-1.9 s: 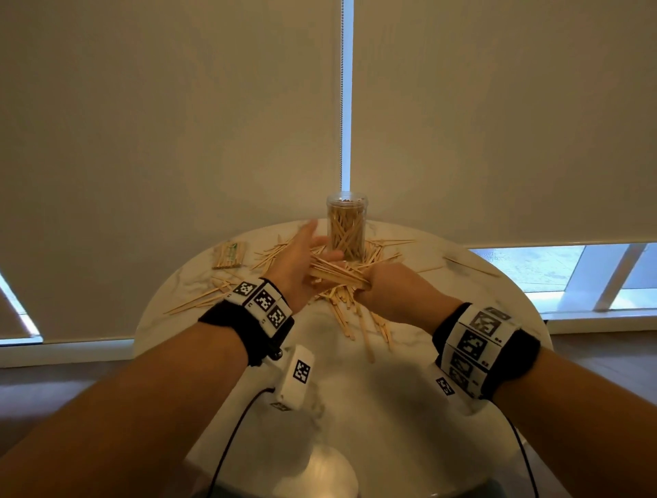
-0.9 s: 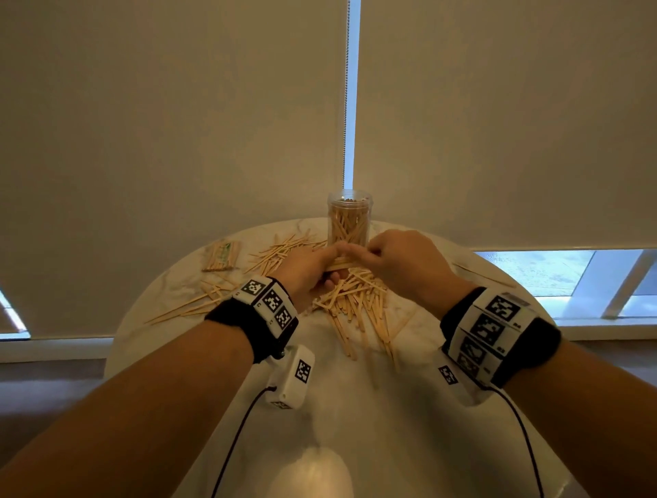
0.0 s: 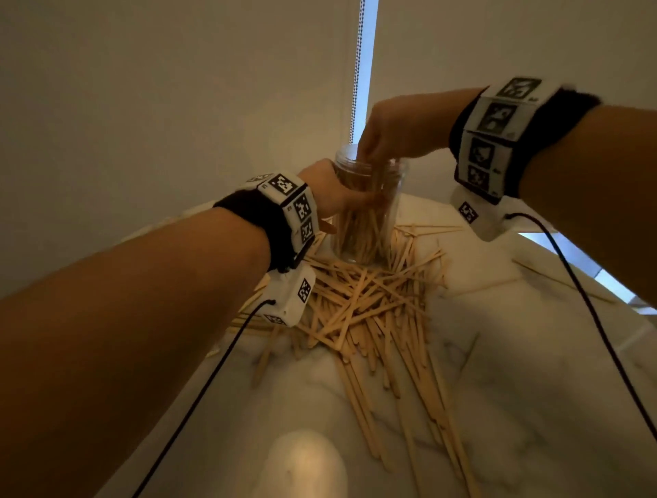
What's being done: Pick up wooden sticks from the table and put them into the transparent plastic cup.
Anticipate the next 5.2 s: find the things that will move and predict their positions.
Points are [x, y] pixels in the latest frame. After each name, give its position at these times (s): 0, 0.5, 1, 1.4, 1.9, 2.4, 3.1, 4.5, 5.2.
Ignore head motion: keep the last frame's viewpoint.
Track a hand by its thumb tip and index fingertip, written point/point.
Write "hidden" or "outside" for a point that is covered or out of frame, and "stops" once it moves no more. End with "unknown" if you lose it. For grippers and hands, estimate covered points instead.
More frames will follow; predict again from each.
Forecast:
bundle of wooden sticks: hidden hidden hidden [367, 452] [452, 439] [527, 490] [516, 471] [397, 346] [284, 279]
left hand: [384, 195]/[369, 185] [200, 256]/[188, 260] [160, 369]/[163, 343] [246, 356]/[229, 312] [283, 378]/[294, 341] [276, 383]/[281, 362] [317, 318]/[302, 328] [484, 320]/[440, 381] [309, 233]/[327, 305]
right hand: [365, 158]/[364, 167] [521, 286]/[547, 284] [471, 389]/[476, 393] [323, 400]/[396, 424] [432, 404]/[452, 423] [510, 468]/[531, 488] [516, 449]/[536, 468] [476, 174]/[424, 136] outside/[358, 409]

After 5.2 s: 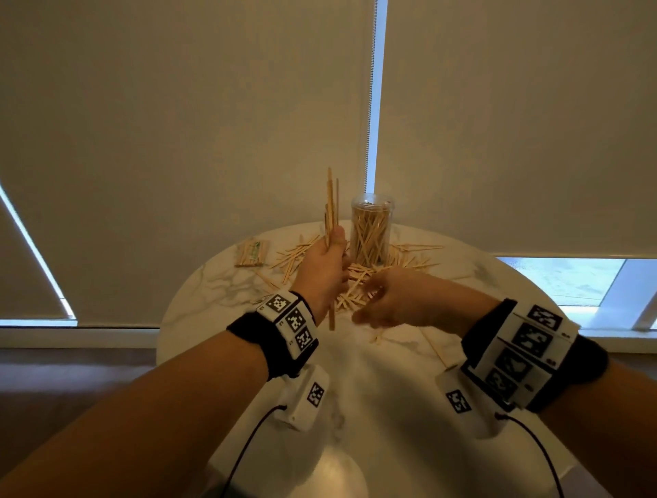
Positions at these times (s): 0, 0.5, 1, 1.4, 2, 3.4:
bundle of wooden sticks: [333, 241] [381, 294] [353, 318] [375, 288] [372, 281] hidden
left hand: [341, 226]/[347, 250] [402, 309]/[382, 313] [404, 314]/[401, 305] [369, 250]/[374, 286] [378, 268]/[374, 282] [339, 280]/[328, 264]
right hand: [352, 312]/[359, 296] [377, 244]/[381, 267] [375, 274]/[398, 300] [394, 254]/[414, 287] [377, 255]/[400, 287] [366, 268]/[392, 278]

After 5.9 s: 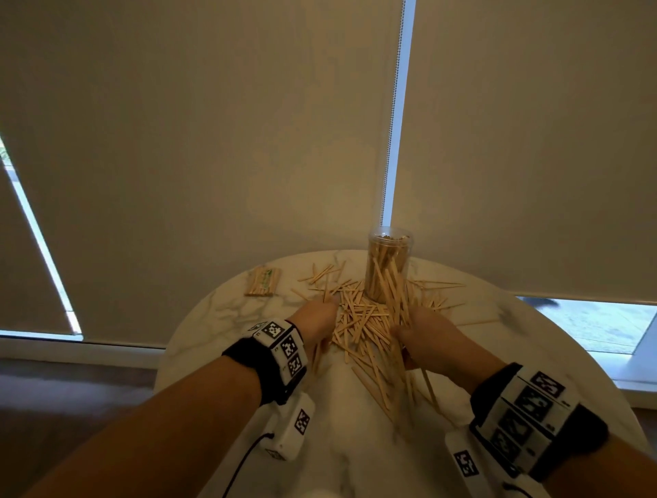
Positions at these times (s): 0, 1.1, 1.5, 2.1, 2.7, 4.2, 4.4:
thick bundle of wooden sticks: [398, 318] [343, 246] [396, 247] [392, 250] [318, 228] [346, 240] [340, 241]
left hand: [337, 293]/[330, 317] [354, 233]/[357, 247] [411, 251]/[406, 268] [406, 260]/[404, 274] [323, 202]/[327, 228] [357, 222]/[362, 236] [342, 217]/[352, 232]
right hand: [390, 325]/[391, 338] [372, 265]/[375, 274] [412, 212]/[428, 181] [392, 222]/[385, 196] [350, 292]/[340, 287] [373, 257]/[379, 230] [350, 296]/[359, 289]

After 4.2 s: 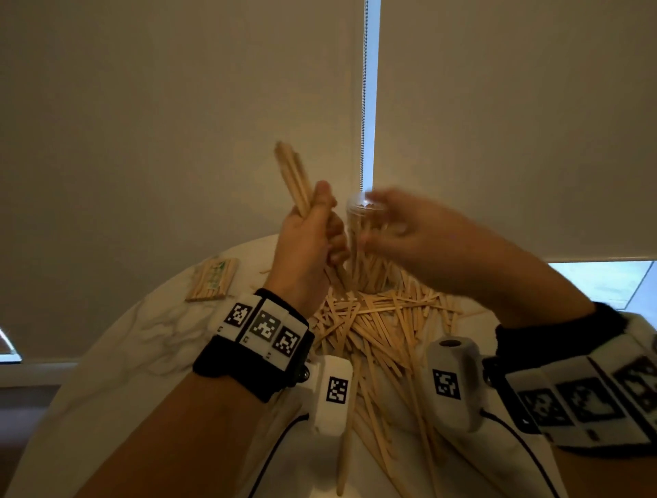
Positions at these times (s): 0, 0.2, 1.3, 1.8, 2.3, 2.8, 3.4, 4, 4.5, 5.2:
thick bundle of wooden sticks: [311, 214] [301, 216] [327, 232] [371, 264] [360, 244] [365, 252] [367, 255] [391, 206] [389, 211] [387, 189]
left hand: [325, 184]/[335, 206] [301, 179]/[318, 201] [272, 146]/[294, 169] [384, 226]/[383, 249] [352, 194]/[353, 225] [366, 214]/[342, 260] [368, 211]/[363, 246] [317, 206]/[342, 231] [407, 226]/[347, 191] [397, 225]/[351, 194]
right hand: [354, 238]/[360, 195] [323, 301]/[337, 286] [350, 262]/[353, 268] [366, 285]/[378, 278] [372, 245]/[380, 248] [361, 266]/[367, 254] [367, 262]/[379, 259] [422, 180]/[437, 230] [381, 185]/[410, 182] [391, 154]/[417, 159]

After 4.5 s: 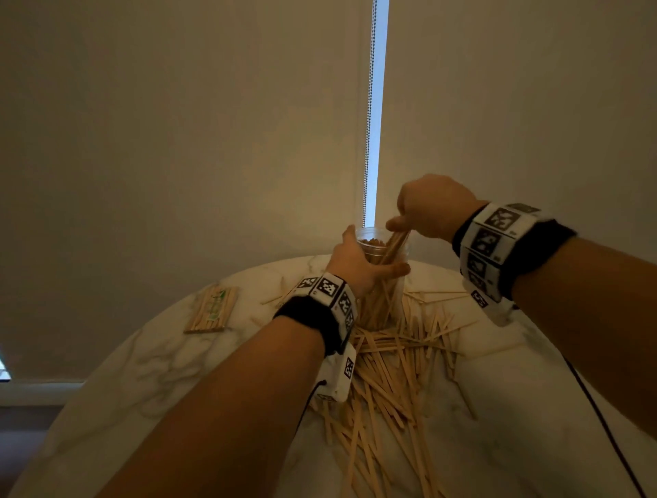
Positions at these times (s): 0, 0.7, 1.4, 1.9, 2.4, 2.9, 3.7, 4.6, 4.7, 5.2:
thick bundle of wooden sticks: [392, 249] [391, 227] [390, 232] [381, 257] [379, 266] hidden hidden hidden hidden hidden
bundle of wooden sticks: hidden hidden hidden hidden hidden hidden outside [460, 462] [432, 446] [350, 411]
left hand: [410, 267]/[350, 226] [400, 264]/[354, 230] [391, 276]/[352, 231] [389, 276]/[351, 231] [388, 279]/[351, 232] [380, 306]/[336, 263] [290, 428]/[275, 399] [249, 437]/[250, 431] [263, 424]/[271, 444] [348, 411]/[366, 402]
right hand: [385, 223]/[413, 222] [395, 193]/[420, 199] [395, 202]/[417, 212] [367, 224]/[386, 231] [363, 226]/[388, 240] [424, 255]/[436, 275] [419, 458]/[462, 475] [447, 424]/[447, 427] [424, 430]/[425, 433] [367, 413]/[372, 419]

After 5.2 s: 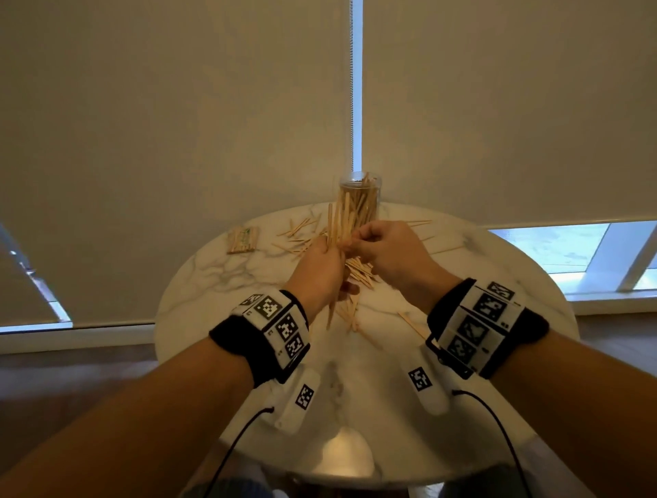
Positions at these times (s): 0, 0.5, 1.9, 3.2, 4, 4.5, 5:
bundle of wooden sticks: [339, 244] [359, 261] [310, 286] [318, 299] [329, 260] [338, 204] [326, 213]
left hand: [338, 243]/[347, 245] [359, 264]/[366, 284] [318, 299]/[304, 301] [312, 316]/[305, 309] [339, 250]/[347, 250] [335, 200]/[355, 198] [322, 193]/[332, 194]
right hand: [346, 240]/[349, 246] [362, 225]/[362, 213] [359, 304]/[365, 307] [391, 313]/[399, 320] [359, 251]/[356, 258] [339, 203]/[340, 208] [339, 216]/[345, 204]

